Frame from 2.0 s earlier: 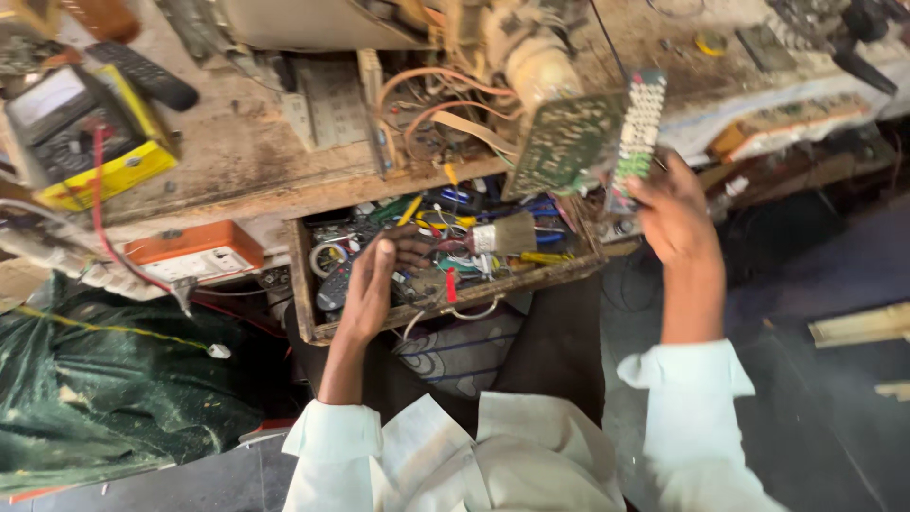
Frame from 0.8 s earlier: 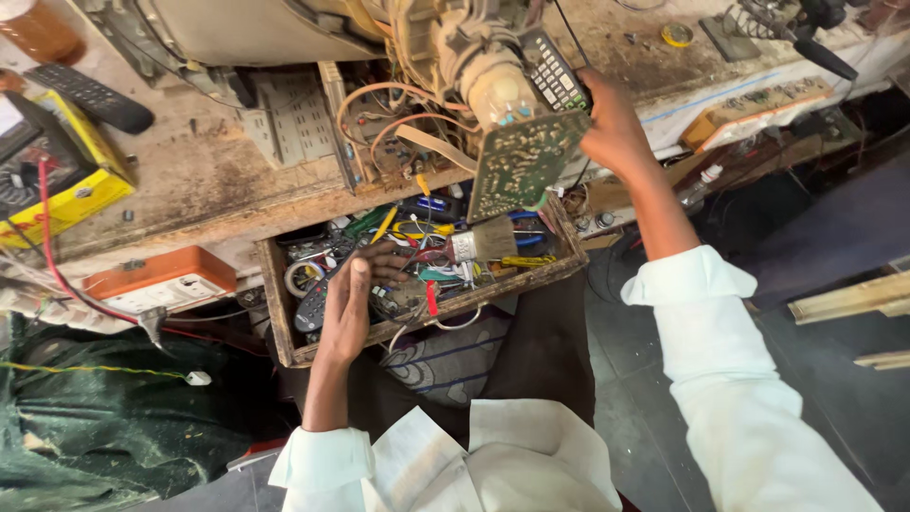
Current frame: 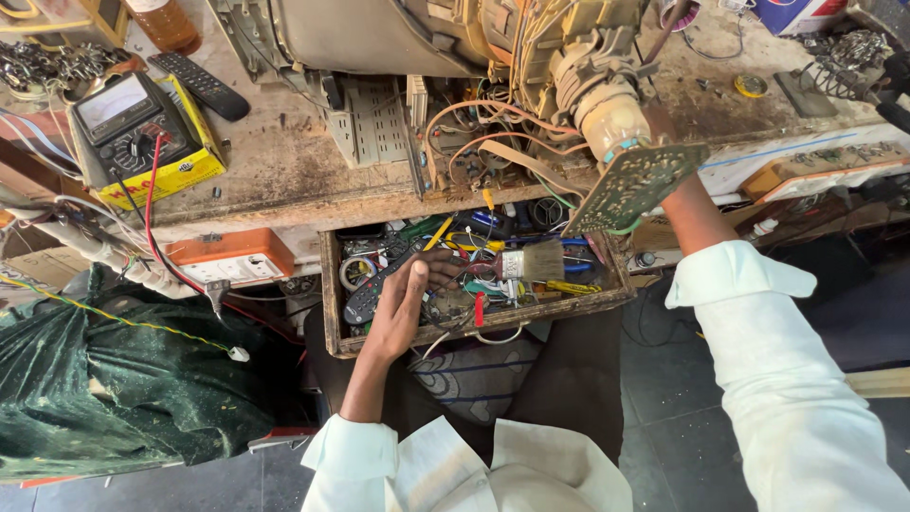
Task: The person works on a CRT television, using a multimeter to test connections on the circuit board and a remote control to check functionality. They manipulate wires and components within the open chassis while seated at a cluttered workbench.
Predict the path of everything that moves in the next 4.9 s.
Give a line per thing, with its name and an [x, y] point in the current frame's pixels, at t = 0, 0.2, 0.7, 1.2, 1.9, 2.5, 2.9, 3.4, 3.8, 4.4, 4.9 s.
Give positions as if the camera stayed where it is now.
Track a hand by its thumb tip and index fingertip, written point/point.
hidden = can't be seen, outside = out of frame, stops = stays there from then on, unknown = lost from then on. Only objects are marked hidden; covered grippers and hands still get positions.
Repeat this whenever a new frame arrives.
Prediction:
right hand: [594, 133]/[609, 121] [596, 130]/[610, 117] [596, 126]/[607, 109] [594, 123]/[613, 116] [594, 125]/[608, 111] [594, 131]/[610, 113] [597, 127]/[614, 107] [594, 127]/[613, 100] [595, 121]/[611, 113] [595, 128]/[621, 122] [600, 120]/[616, 110]

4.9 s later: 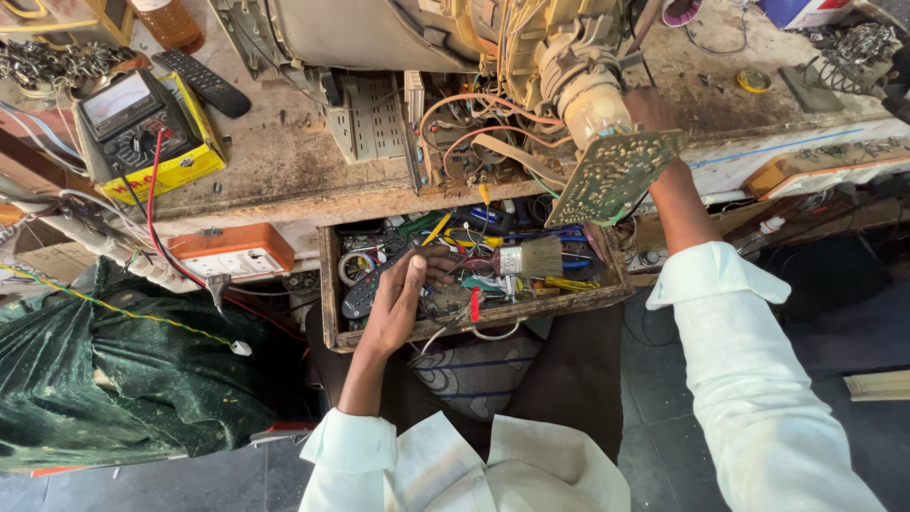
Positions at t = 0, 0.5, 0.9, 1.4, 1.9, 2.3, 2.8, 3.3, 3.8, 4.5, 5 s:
right hand: [600, 114]/[616, 104] [600, 122]/[615, 99] [597, 126]/[613, 107] [591, 132]/[613, 101] [596, 120]/[614, 101] [601, 124]/[619, 120] [597, 128]/[620, 110] [597, 125]/[614, 97] [610, 127]/[617, 102] [625, 131]/[635, 112] [642, 123]/[646, 105]

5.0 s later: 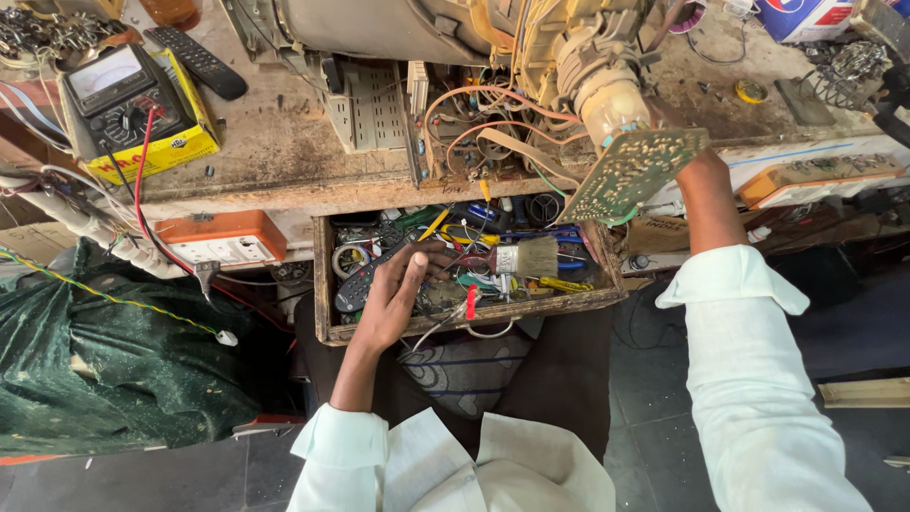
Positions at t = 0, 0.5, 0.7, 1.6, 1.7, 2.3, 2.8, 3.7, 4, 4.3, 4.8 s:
right hand: [642, 126]/[646, 109] [658, 124]/[666, 122] [656, 138]/[660, 121] [650, 140]/[661, 129] [650, 136]/[659, 123] [613, 131]/[629, 117] [622, 131]/[642, 116] [635, 138]/[653, 126] [618, 134]/[637, 114] [609, 132]/[628, 108] [609, 142]/[627, 112]

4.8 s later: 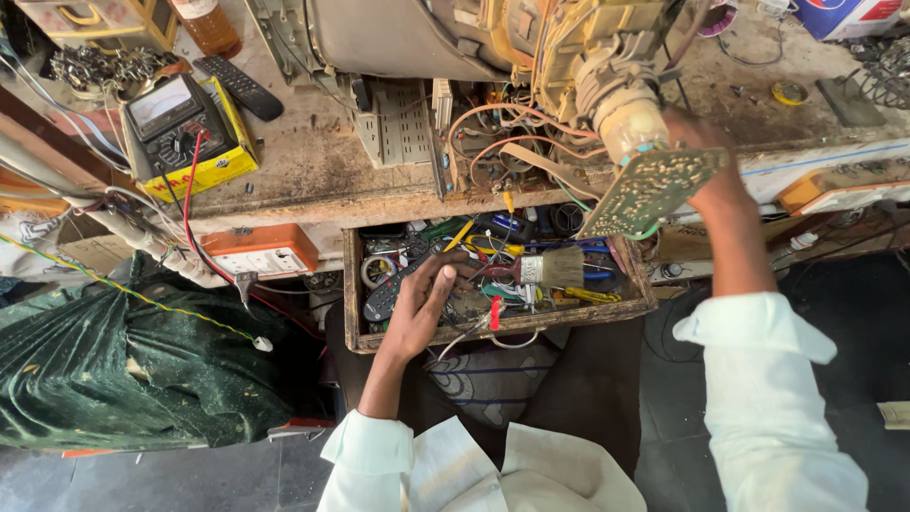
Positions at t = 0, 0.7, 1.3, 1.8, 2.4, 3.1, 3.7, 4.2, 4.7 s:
black remote control with white and green buttons: hidden [537, 283] [549, 292] [554, 309] [538, 309] [541, 308] [534, 308] stops
thin black wire loop: hidden hidden hidden hidden hidden hidden hidden [323, 363] [378, 343]
left hand: [452, 269]/[465, 256] [454, 265]/[466, 253] [456, 266]/[464, 252] [452, 278]/[449, 243] [458, 291]/[433, 259] [476, 350]/[459, 306] [293, 344]/[287, 338] [330, 336]/[323, 324] [409, 336]/[390, 309]
right hand: [637, 152]/[655, 121] [551, 296]/[544, 268] [541, 306]/[546, 282] [545, 307]/[550, 285] [546, 307]/[547, 282] [543, 308]/[544, 281] [543, 304]/[544, 282] [540, 314]/[537, 288] [539, 315]/[538, 295]

